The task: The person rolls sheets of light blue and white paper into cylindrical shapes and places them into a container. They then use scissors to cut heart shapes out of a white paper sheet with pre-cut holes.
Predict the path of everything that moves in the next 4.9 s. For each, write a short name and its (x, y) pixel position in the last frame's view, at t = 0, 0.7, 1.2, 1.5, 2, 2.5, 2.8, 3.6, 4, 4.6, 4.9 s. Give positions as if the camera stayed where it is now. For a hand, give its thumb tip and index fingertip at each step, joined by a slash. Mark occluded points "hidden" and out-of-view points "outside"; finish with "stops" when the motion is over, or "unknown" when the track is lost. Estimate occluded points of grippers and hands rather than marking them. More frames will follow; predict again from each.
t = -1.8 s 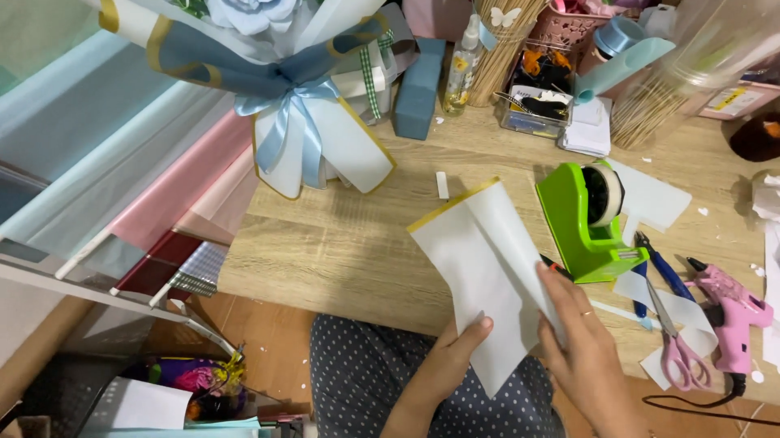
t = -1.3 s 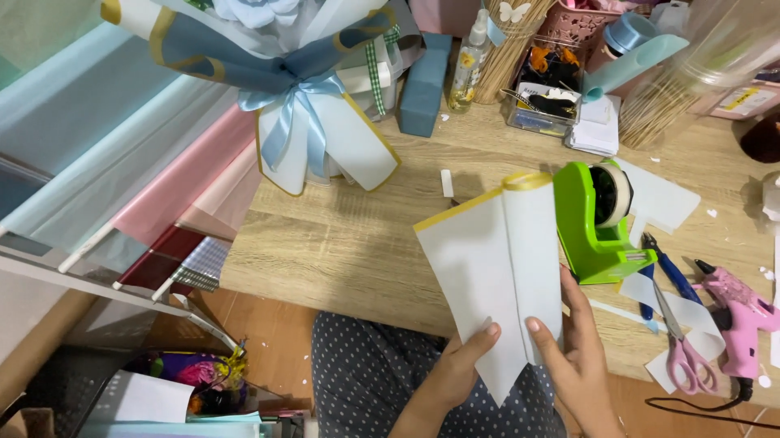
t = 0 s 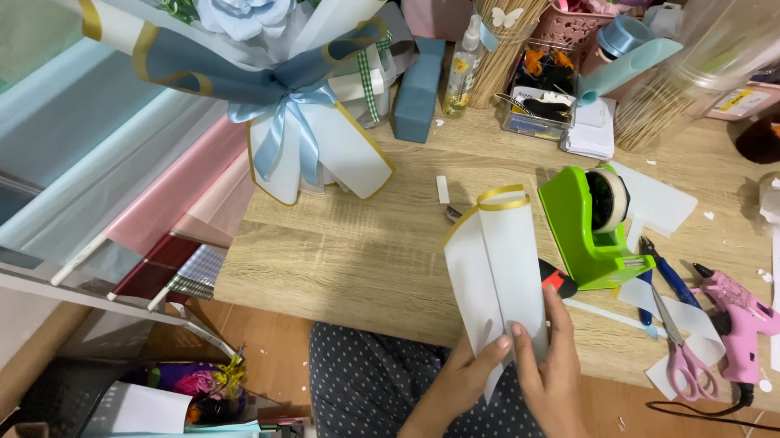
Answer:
gold-edged pale blue paper sheet: (497, 282) (469, 296) (538, 323) (544, 345) (554, 338) (554, 341) (552, 326) (522, 294) (574, 355) (585, 337) (593, 344)
left hand: (508, 337)/(515, 301) (505, 324)/(496, 311) (540, 364)/(538, 330) (547, 385)/(540, 361) (556, 394)/(536, 352) (552, 384)/(531, 358) (548, 372)/(523, 344) (530, 352)/(524, 330) (526, 430)/(547, 413) (538, 353)/(523, 328) (554, 383)/(534, 342)
right hand: (518, 333)/(549, 288) (530, 354)/(522, 337) (502, 352)/(556, 289) (580, 275)/(586, 247) (616, 313)/(627, 269) (610, 353)/(626, 270) (629, 357)/(660, 272) (553, 347)/(568, 274) (560, 378)/(540, 332) (541, 324)/(562, 303) (561, 349)/(574, 322)

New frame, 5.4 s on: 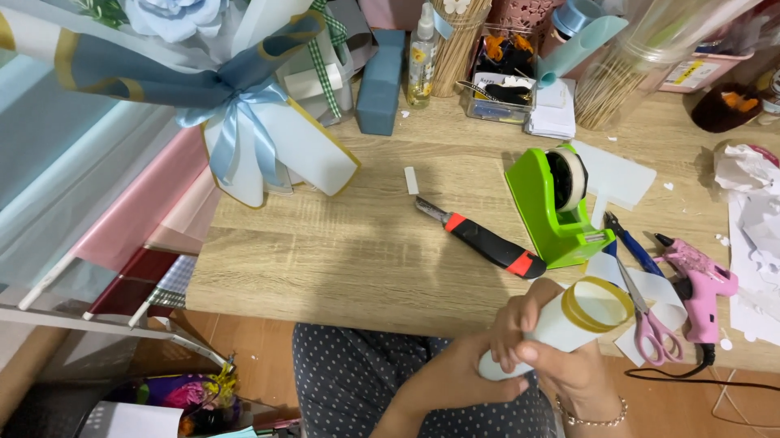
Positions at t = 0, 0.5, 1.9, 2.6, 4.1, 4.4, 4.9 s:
gold-edged pale blue paper sheet: (555, 331) (547, 349) (552, 352) (554, 328) (553, 332) (550, 330) (563, 345)
left hand: (526, 384)/(507, 371) (515, 437)/(519, 424) (531, 430)/(525, 422) (537, 387)/(529, 382) (536, 385)/(521, 391) (538, 411)/(508, 413) (544, 417)/(532, 411)
right hand: (517, 345)/(529, 326) (534, 379)/(536, 355) (545, 384)/(550, 365) (533, 345)/(550, 342) (525, 344)/(546, 347) (525, 337)/(548, 340) (536, 365)/(552, 361)

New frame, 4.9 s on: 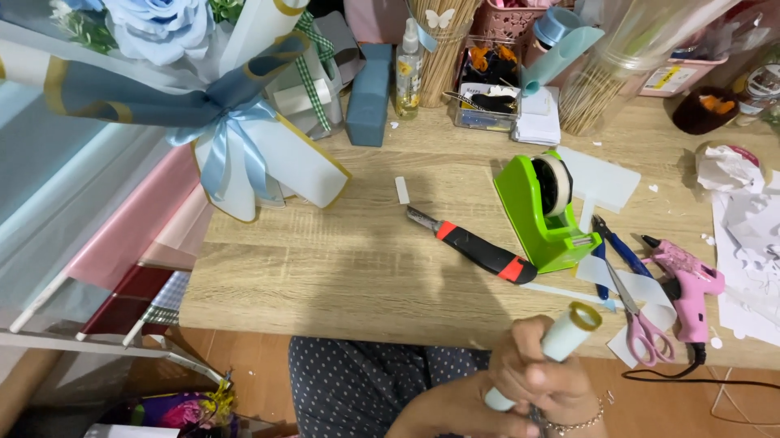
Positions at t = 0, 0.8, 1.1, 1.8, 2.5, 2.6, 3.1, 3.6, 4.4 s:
gold-edged pale blue paper sheet: (551, 348) (563, 364) (563, 356) (567, 305) (708, 23) (701, 19) (664, 22) (606, 35) (580, 49)
left hand: (536, 420)/(525, 415) (548, 336)/(541, 370) (521, 358)/(500, 375) (518, 325)/(495, 324) (334, 270)/(341, 260) (334, 270)/(342, 260) (335, 268)/(345, 260) stops
right hand: (523, 368)/(540, 364) (521, 366)/(547, 375) (526, 349)/(547, 364) (535, 312)/(531, 297) outside/(716, 11) (667, 3)/(682, 13) (633, 13)/(643, 27) (580, 24)/(581, 42) (569, 40)/(581, 32)

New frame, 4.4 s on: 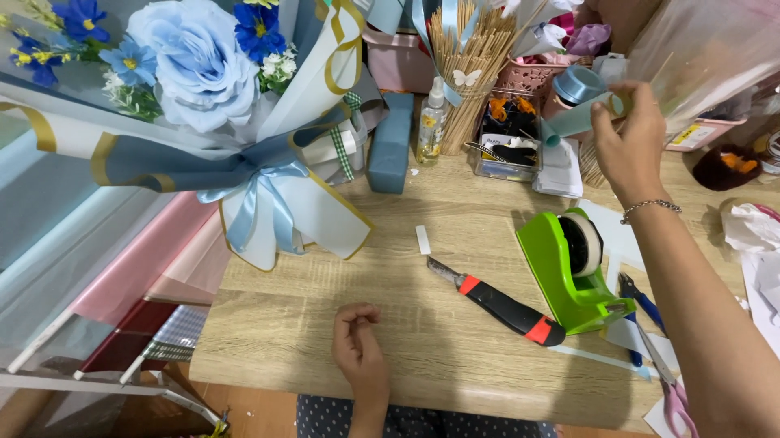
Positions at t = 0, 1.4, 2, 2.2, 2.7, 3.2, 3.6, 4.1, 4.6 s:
green tape dispenser: (570, 270) (570, 270) (570, 270) (570, 270) (570, 270) (570, 270) (567, 273) (502, 243) (471, 221)
left hand: (362, 318)/(375, 311) (361, 321)/(374, 313) (323, 331)/(325, 313) (310, 340)/(293, 304) (326, 333)/(306, 303) (322, 334)/(311, 306) (272, 358)/(288, 354) (278, 345)/(298, 344) (270, 341)/(295, 342)
right hand: (598, 102)/(610, 95) (592, 126)/(652, 67) (512, 389)/(522, 348) (524, 387)/(539, 347) (522, 374)/(536, 336) (519, 371)/(527, 338) (548, 316)/(633, 308) (496, 294)/(548, 275) (514, 263)/(510, 250)

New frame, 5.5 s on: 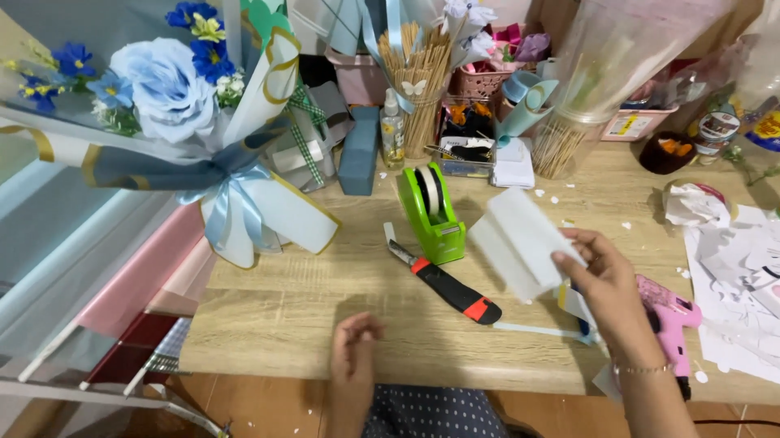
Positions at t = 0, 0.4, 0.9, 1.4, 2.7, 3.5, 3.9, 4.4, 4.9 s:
small plain pale blue paper sheet: (526, 243) (454, 370) (453, 382) (456, 402) (460, 426) (454, 425) (455, 425) (461, 418) (461, 410)
left hand: (365, 334)/(369, 316) (421, 347)/(407, 296) (421, 348)/(417, 340) (429, 383)/(430, 362) (425, 408)/(431, 388) (432, 407)/(436, 386) (444, 407)/(453, 383) (448, 398)/(455, 378) (451, 401)/(459, 377)
right hand: (558, 258)/(555, 242) (480, 345)/(467, 335) (472, 367)/(464, 337) (474, 374)/(463, 367) (476, 385)/(462, 377) (478, 378)/(463, 374) (487, 378)/(466, 386) (484, 387)/(476, 372) (481, 386)/(473, 373)

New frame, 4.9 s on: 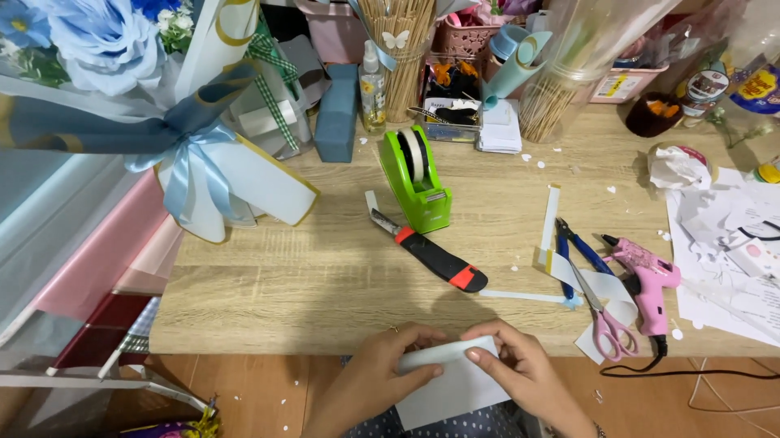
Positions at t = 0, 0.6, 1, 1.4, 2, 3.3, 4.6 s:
small plain pale blue paper sheet: (448, 377) (440, 355) (442, 353) (450, 335) (579, 45) (522, 42) hidden
left hand: (441, 369)/(448, 345) (441, 366)/(449, 349) (441, 368)/(444, 348) (434, 349)/(437, 326) (347, 296)/(352, 278) (341, 296)/(349, 283) (344, 294)/(357, 284)
right hand: (469, 353)/(461, 340) (471, 359)/(461, 366) (469, 350)/(460, 347) (486, 337)/(478, 317) (611, 44)/(614, 33) (531, 48)/(535, 24) (688, 197)/(669, 195)

